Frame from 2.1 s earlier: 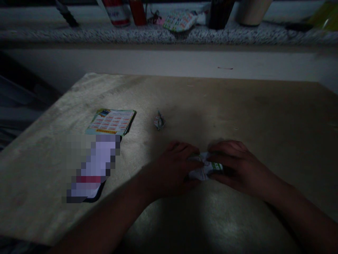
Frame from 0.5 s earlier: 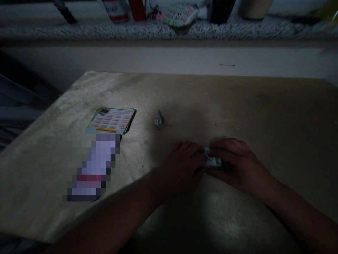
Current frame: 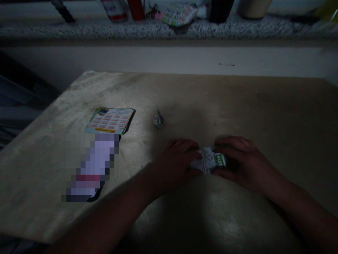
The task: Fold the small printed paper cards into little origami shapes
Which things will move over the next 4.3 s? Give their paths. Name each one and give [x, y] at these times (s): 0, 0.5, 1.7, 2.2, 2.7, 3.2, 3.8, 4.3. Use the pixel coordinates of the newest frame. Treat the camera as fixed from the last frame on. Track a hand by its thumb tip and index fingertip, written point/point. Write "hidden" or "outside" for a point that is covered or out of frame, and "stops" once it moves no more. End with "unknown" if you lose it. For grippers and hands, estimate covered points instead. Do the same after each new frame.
small green and white printed paper card: [208, 160] [206, 158] [203, 153] [204, 153] [203, 154] [204, 154] [204, 152] [203, 155]
left hand: [200, 174]/[202, 159] [191, 168]/[195, 149] [188, 159]/[196, 155] [204, 171]/[202, 155] [210, 175]/[203, 159] [208, 173]/[204, 158] [207, 171]/[202, 158] [198, 168]/[201, 166]
right hand: [216, 169]/[213, 152] [224, 169]/[221, 150] [222, 173]/[217, 152] [217, 168]/[213, 157] [217, 164]/[213, 157] [217, 164]/[213, 157] [219, 164]/[212, 158] [219, 167]/[212, 159]

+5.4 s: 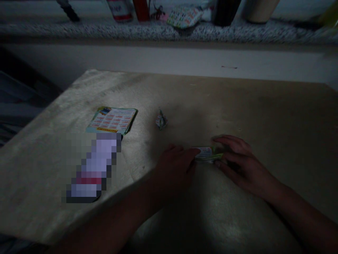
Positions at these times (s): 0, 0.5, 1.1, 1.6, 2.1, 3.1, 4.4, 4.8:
small green and white printed paper card: [206, 155] [205, 154] [205, 153] [205, 155] [208, 160] [215, 168] stops
left hand: [194, 162]/[199, 152] [195, 158]/[196, 141] [199, 163]/[200, 154] [201, 165]/[200, 156] [208, 163]/[204, 160] [212, 164]/[211, 166] stops
right hand: [219, 163]/[215, 162] [216, 159]/[217, 163] [214, 157]/[218, 164] [211, 164]/[207, 152] [220, 167]/[217, 156] [223, 164]/[223, 161] stops

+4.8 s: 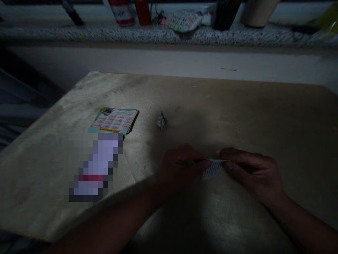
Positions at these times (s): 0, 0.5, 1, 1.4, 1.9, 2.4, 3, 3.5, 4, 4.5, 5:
small green and white printed paper card: [213, 168] [213, 168] [213, 171] [212, 172] [214, 171] [214, 168] [212, 166] [214, 170] [207, 166] [202, 165] [199, 165]
left hand: [211, 164]/[208, 165] [209, 164]/[208, 165] [208, 164]/[208, 165] [213, 169]/[211, 166] [217, 172]/[216, 168] [212, 165]/[211, 164] [217, 171]/[216, 165] [215, 168]/[216, 167] [207, 157]/[207, 158] [203, 153]/[202, 156] [202, 156]/[201, 151]
right hand: [223, 165]/[221, 162] [226, 165]/[225, 163] [227, 167]/[225, 167] [224, 169]/[224, 170] [225, 172]/[221, 170] [227, 172]/[225, 167] [223, 173]/[219, 170] [221, 172]/[217, 170] [217, 169]/[216, 170] [211, 168]/[215, 175] [210, 160]/[206, 159]

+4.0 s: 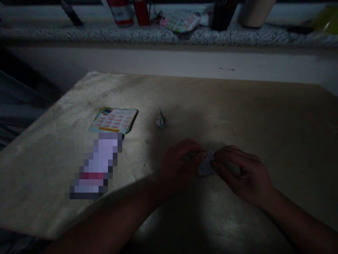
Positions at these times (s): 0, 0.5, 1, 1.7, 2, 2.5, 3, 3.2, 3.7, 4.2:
small green and white printed paper card: [205, 164] [200, 163] [198, 163] [198, 165] [197, 165] [197, 163] [195, 162] [195, 161] [201, 164] [203, 168]
left hand: [206, 154]/[205, 155] [202, 151]/[201, 154] [201, 154]/[200, 150] [201, 158]/[198, 157] [200, 159]/[198, 157] [198, 162]/[199, 155] [200, 174]/[201, 155] [202, 176]/[199, 149] [203, 165]/[201, 164] [204, 160]/[202, 159]
right hand: [215, 166]/[214, 167] [210, 165]/[214, 173] [209, 158]/[205, 157] [205, 158]/[203, 156] [205, 160]/[203, 158] [206, 168]/[203, 158] [207, 179]/[204, 156] [206, 168]/[203, 153] [211, 162]/[211, 162] [216, 162]/[216, 161]

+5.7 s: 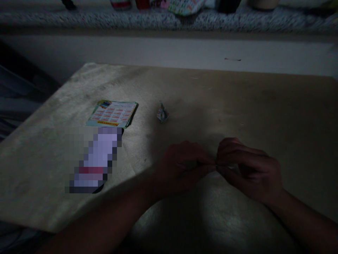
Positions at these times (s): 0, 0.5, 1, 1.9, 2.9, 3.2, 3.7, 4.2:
small green and white printed paper card: [215, 167] [212, 162] [214, 156] [218, 160] [212, 161] [207, 166] [211, 173] [213, 170]
left hand: [218, 171]/[215, 172] [209, 163]/[205, 163] [211, 163]/[210, 157] [211, 167]/[216, 168] [207, 152]/[205, 153] [212, 156]/[206, 159] [211, 153]/[206, 157] [209, 151]/[204, 150]
right hand: [219, 166]/[218, 169] [225, 160]/[225, 162] [222, 162]/[222, 159] [222, 164]/[222, 163] [223, 162]/[220, 158] [219, 170]/[215, 170] [223, 181]/[231, 182] [229, 169]/[233, 178]

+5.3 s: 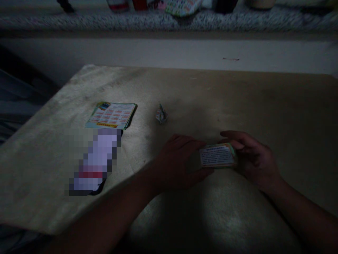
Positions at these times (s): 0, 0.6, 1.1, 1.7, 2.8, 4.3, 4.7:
small green and white printed paper card: [217, 156] [217, 152] [214, 153] [210, 156] stops
left hand: [212, 174]/[208, 146] [205, 161]/[208, 130] [194, 175]/[208, 167] [199, 174]/[205, 173] [195, 171]/[201, 169] [200, 156]/[195, 157] [199, 156]/[195, 156]
right hand: [233, 165]/[223, 138] [222, 154]/[223, 131] [223, 151]/[218, 149] [215, 161]/[210, 151] [216, 167]/[208, 152] stops

